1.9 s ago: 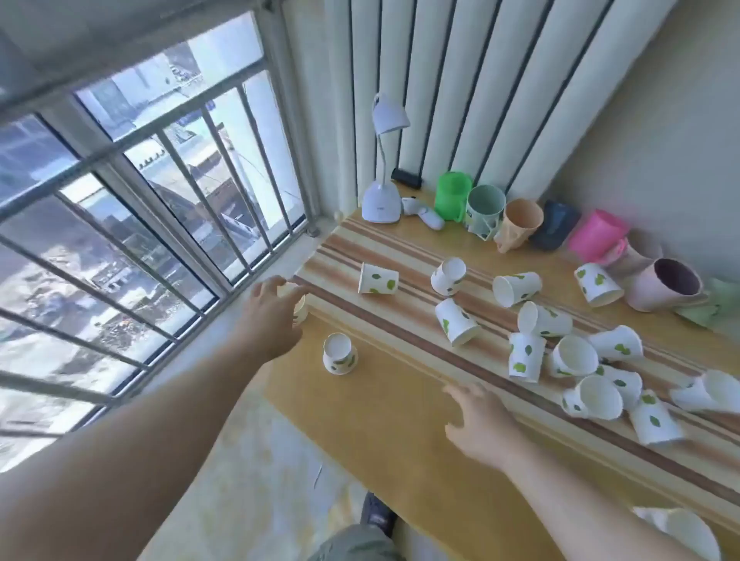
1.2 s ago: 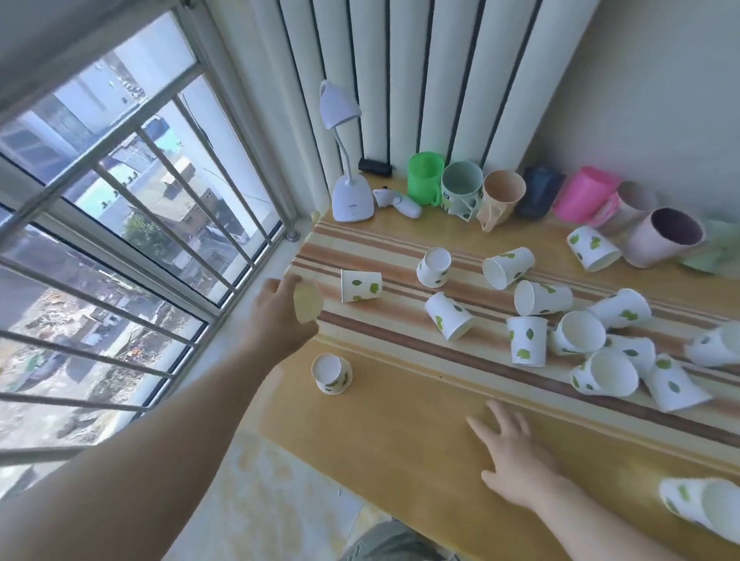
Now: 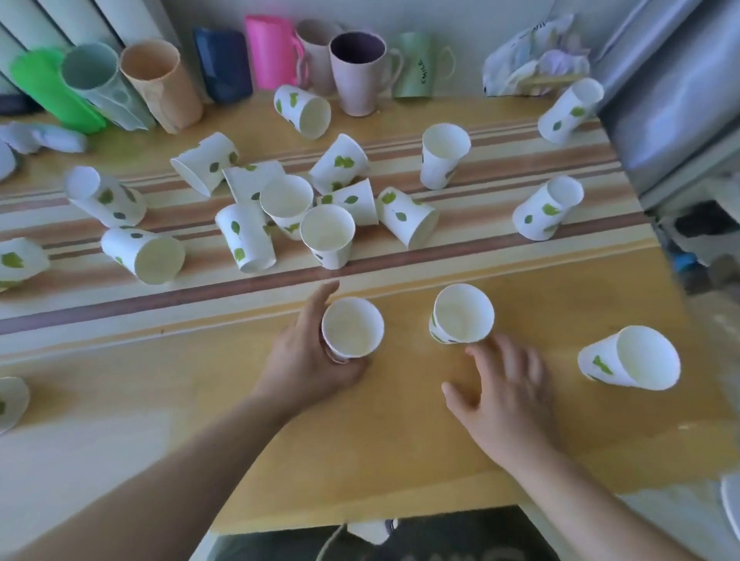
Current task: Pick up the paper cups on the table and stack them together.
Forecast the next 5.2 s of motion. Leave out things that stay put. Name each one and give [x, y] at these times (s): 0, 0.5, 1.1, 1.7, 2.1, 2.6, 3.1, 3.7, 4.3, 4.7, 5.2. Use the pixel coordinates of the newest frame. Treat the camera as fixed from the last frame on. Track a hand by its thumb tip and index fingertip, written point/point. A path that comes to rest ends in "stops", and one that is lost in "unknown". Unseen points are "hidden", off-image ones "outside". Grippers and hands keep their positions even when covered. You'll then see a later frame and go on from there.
white paper cup with green leaves: [351, 331] [347, 324] [347, 344] [349, 343] [353, 355] [434, 336] [335, 304] [326, 309] [333, 300] [333, 302] [333, 315]
white paper cup with green leaves: [460, 315] [460, 315] [460, 315] [352, 316] [356, 327] [440, 301] [335, 269] hidden hidden hidden hidden
white paper cup with green leaves: [630, 359] [630, 359] [630, 359] [630, 359] [630, 359] [618, 357] [457, 285] [331, 265] [334, 258] [334, 258] hidden
white paper cup with green leaves: [407, 217] [407, 217] [407, 217] [407, 217] [407, 217] [407, 217] [407, 217] [407, 217] [407, 219] [452, 256] [342, 286]
left hand: [361, 361]/[338, 283] [376, 363]/[348, 300] [374, 397]/[348, 314] [371, 376]/[350, 329] [373, 381]/[354, 350] [451, 366]/[423, 325] [357, 327]/[327, 305] [349, 331]/[322, 310] [350, 320]/[311, 290] [347, 321]/[311, 292] [343, 335]/[317, 298]
right hand: [446, 387]/[469, 359] [442, 382]/[464, 347] [437, 380]/[523, 302] [334, 358]/[355, 290] [343, 396]/[379, 295] [603, 362]/[725, 316] [437, 315]/[501, 264] [315, 307]/[327, 237] [392, 247]/[433, 188] [439, 276]/[472, 234] [329, 310]/[348, 257]

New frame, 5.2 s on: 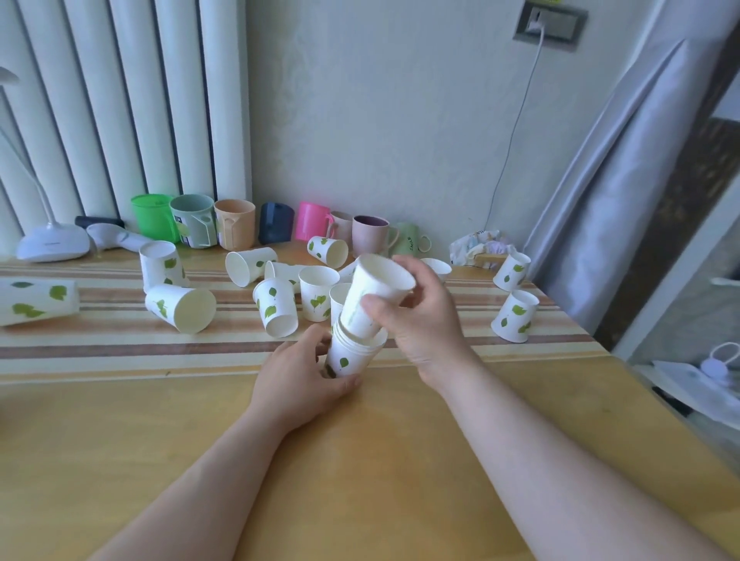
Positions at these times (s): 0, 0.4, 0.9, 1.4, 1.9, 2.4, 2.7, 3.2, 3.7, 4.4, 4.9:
white paper cup with green leaves: [349, 359] [354, 361] [394, 373] [391, 373] [391, 374] [372, 358] [376, 359] [381, 363] [439, 349] [436, 350] [377, 359]
white paper cup with green leaves: [375, 296] [365, 325] [404, 334] [401, 334] [400, 335] hidden hidden hidden hidden hidden hidden
white paper cup with green leaves: [516, 316] [516, 316] [516, 316] [525, 325] [507, 346] [408, 295] [401, 296] [385, 328] [437, 319] [435, 317] [386, 320]
white paper cup with green leaves: [511, 271] [511, 271] [511, 271] [511, 271] [511, 271] [511, 271] [511, 271] [511, 271] [513, 270] [513, 285] [505, 348]
left hand: [357, 380]/[336, 342] [366, 382]/[342, 347] [407, 397]/[382, 357] [405, 397]/[378, 357] [403, 399]/[374, 362] [385, 377]/[359, 344] [388, 379]/[366, 341] [398, 382]/[378, 347] [458, 367]/[434, 318] [455, 368]/[427, 336] [390, 382]/[371, 346]
right hand: [365, 306]/[384, 266] [355, 363]/[373, 306] [526, 330]/[548, 298] [521, 334]/[547, 321] [495, 362]/[513, 348] [395, 309]/[401, 282] [386, 310]/[392, 287] [438, 346]/[449, 305] [509, 287]/[538, 251] [512, 300]/[531, 272] [506, 374]/[505, 331]

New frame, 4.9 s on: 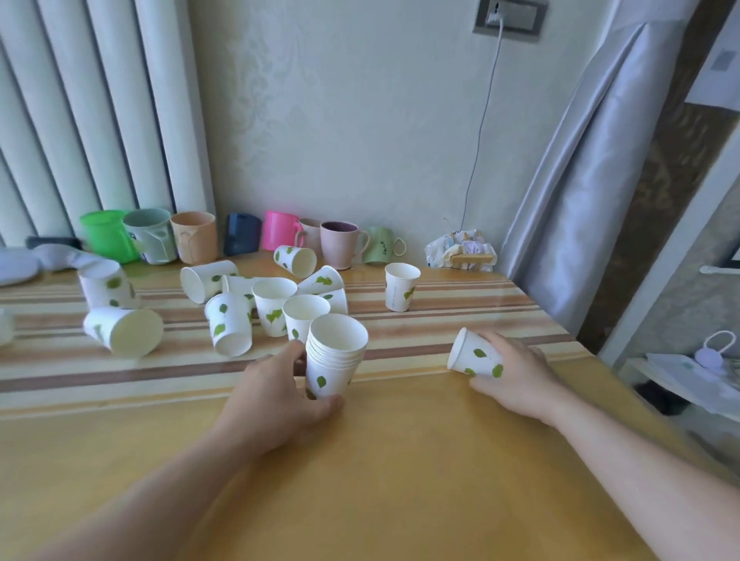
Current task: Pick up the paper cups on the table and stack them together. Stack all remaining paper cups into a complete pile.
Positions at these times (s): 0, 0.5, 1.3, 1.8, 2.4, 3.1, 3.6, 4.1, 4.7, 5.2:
white paper cup with green leaves: [328, 378] [289, 390] [289, 389] [292, 386] [286, 395] [231, 402] [107, 420] [107, 422] [108, 421] [123, 410]
white paper cup with green leaves: [476, 355] [312, 303] [291, 338] [294, 336] hidden hidden hidden hidden hidden hidden
white paper cup with green leaves: [401, 286] [401, 286] [401, 286] [394, 302] [289, 314] [231, 345] [102, 359] [99, 356] [101, 355] hidden
white paper cup with green leaves: hidden hidden hidden hidden outside outside outside outside outside [125, 339]
left hand: [341, 403]/[322, 364] [303, 411]/[283, 374] [305, 409]/[284, 371] [307, 408]/[286, 377] [299, 414]/[280, 386] [152, 458]/[181, 415] outside [15, 442]/outside [27, 321]/[8, 274] [77, 400]/[85, 356]
right hand: [475, 384]/[475, 337] [291, 329]/[305, 292] [395, 288]/[437, 260] [377, 306]/[402, 287] [270, 343]/[290, 292] [212, 436]/[227, 400] [72, 461]/[114, 404] [78, 459]/[122, 401] [75, 459]/[121, 398] [90, 445]/[129, 382]

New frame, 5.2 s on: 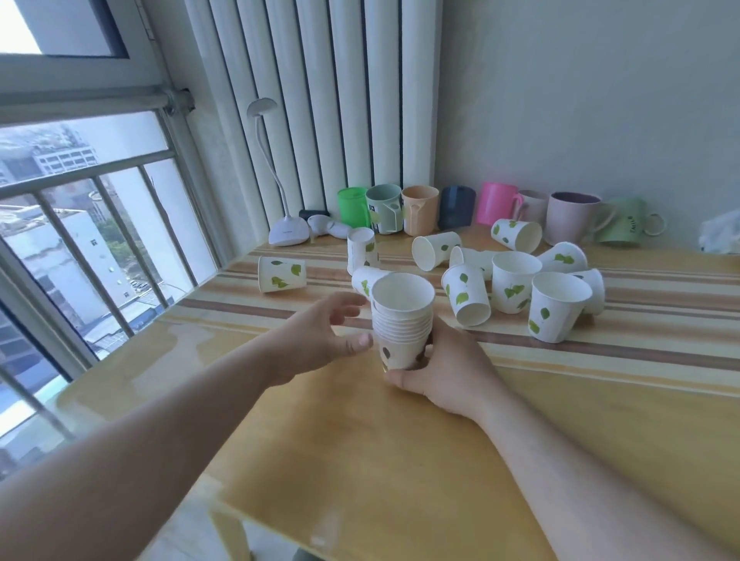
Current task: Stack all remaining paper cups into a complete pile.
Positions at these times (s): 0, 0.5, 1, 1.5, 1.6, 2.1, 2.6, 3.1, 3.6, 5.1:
white paper cup with green leaves: [400, 354] [398, 354] [399, 354] [417, 352] [423, 349] [484, 360] [480, 359] [482, 361] [483, 356] [491, 351]
white paper cup with green leaves: [282, 274] [295, 267] [326, 301] [409, 248] [423, 268] [487, 300] [478, 303] [479, 302] hidden hidden
white paper cup with green leaves: [367, 281] [367, 281] [367, 281] [375, 285] [376, 286] [385, 289] [382, 290] [397, 261] [476, 275] [484, 290]
white paper cup with green leaves: [363, 249] [363, 249] [363, 249] [363, 249] [363, 249] [363, 249] [363, 249] [363, 249] [363, 249] [430, 241]
left hand: [382, 339]/[369, 305] [282, 247]/[273, 256] [351, 306]/[304, 254] [432, 252]/[398, 217] [444, 284]/[421, 237] [391, 285]/[380, 265] [391, 317]/[408, 273] [429, 249]/[406, 242] [518, 294]/[489, 243] [460, 288]/[412, 207]
right hand: [384, 377]/[400, 332] [386, 373]/[404, 333] [385, 374]/[404, 335] [399, 371]/[424, 334] [404, 370]/[426, 328] [468, 381]/[486, 349] [469, 379]/[483, 347] [470, 377]/[486, 346] [469, 373]/[485, 340] [476, 369]/[497, 328]

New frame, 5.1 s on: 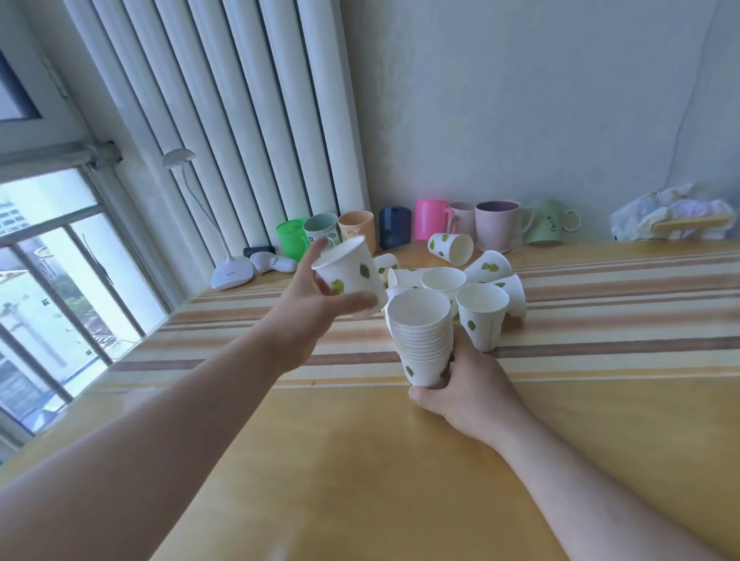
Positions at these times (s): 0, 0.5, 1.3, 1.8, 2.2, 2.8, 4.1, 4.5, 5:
white paper cup with green leaves: [424, 371] [428, 377] [419, 379] [410, 377] [407, 378] [411, 376] stops
white paper cup with green leaves: [350, 273] [423, 308] [416, 318] [409, 316] hidden hidden hidden hidden hidden
white paper cup with green leaves: [482, 315] [482, 315] [480, 310] [486, 274] [402, 296] [415, 309] hidden hidden hidden
white paper cup with green leaves: [513, 294] [513, 294] [513, 294] [506, 295] [501, 297] [492, 299] [404, 286] [422, 297] [419, 301]
white paper cup with green leaves: [444, 285] [444, 285] [444, 285] [444, 285] [444, 285] [444, 285] hidden [447, 277] [466, 278]
left hand: [379, 317]/[330, 241] [442, 358]/[417, 272] [437, 395]/[418, 363] [427, 394]/[409, 359] [427, 396]/[410, 351] [429, 390]/[409, 352] [431, 391]/[412, 349] stops
right hand: [412, 392]/[428, 348] [416, 396]/[428, 349] [444, 332]/[495, 306] [463, 290]/[474, 270] [385, 338]/[390, 286] [505, 318]/[515, 253] [380, 297]/[400, 219] [437, 305]/[463, 276] [434, 293]/[454, 278]

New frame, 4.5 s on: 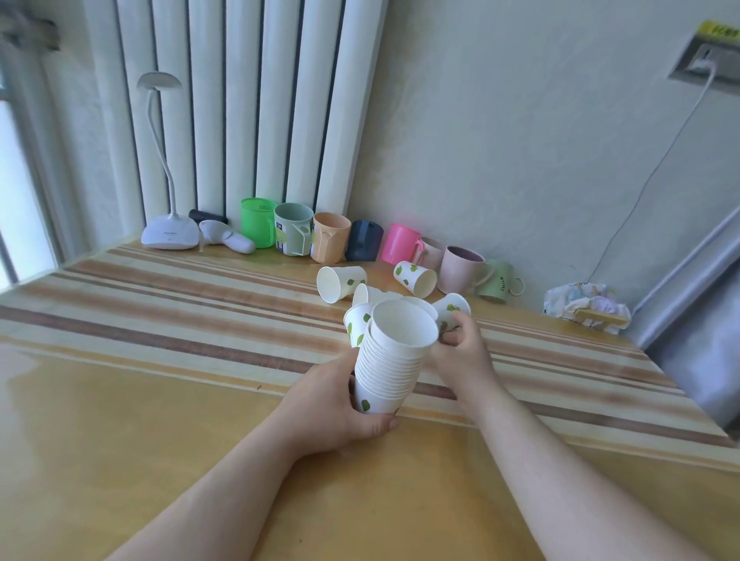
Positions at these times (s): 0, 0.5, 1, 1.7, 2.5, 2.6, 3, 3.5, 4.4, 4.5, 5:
white paper cup with green leaves: [376, 403] [377, 399] [378, 403] [403, 387] [434, 386] stops
white paper cup with green leaves: [423, 309] [441, 315] [416, 296] [419, 310] hidden hidden hidden hidden hidden hidden hidden
white paper cup with green leaves: [357, 324] [357, 324] [357, 324] [313, 332] [505, 293] [498, 300] [480, 309] [477, 309] hidden hidden hidden
white paper cup with green leaves: [372, 295] [372, 295] [372, 295] [372, 295] [372, 295] [372, 295] [372, 295] [371, 306] [440, 303] stops
white paper cup with green leaves: [341, 282] [341, 282] [341, 282] [341, 282] [341, 282] [341, 282] [341, 282] [341, 282] [358, 295] [355, 292] [381, 243]
left hand: [394, 421]/[380, 374] [396, 420]/[381, 371] [399, 423]/[382, 375] [304, 323]/[268, 290] [475, 309]/[449, 233] [475, 321]/[445, 249] [376, 297]/[364, 286] [379, 283]/[363, 287] [386, 287]/[371, 262] [393, 307]/[358, 270] [407, 246]/[390, 202]
right hand: [411, 335]/[436, 312] [410, 322]/[430, 312] [394, 322]/[415, 278] [392, 397]/[416, 354] [418, 394]/[440, 349] [420, 391]/[442, 346] [420, 386]/[445, 344] [420, 385]/[444, 347] [418, 387]/[439, 355] stops

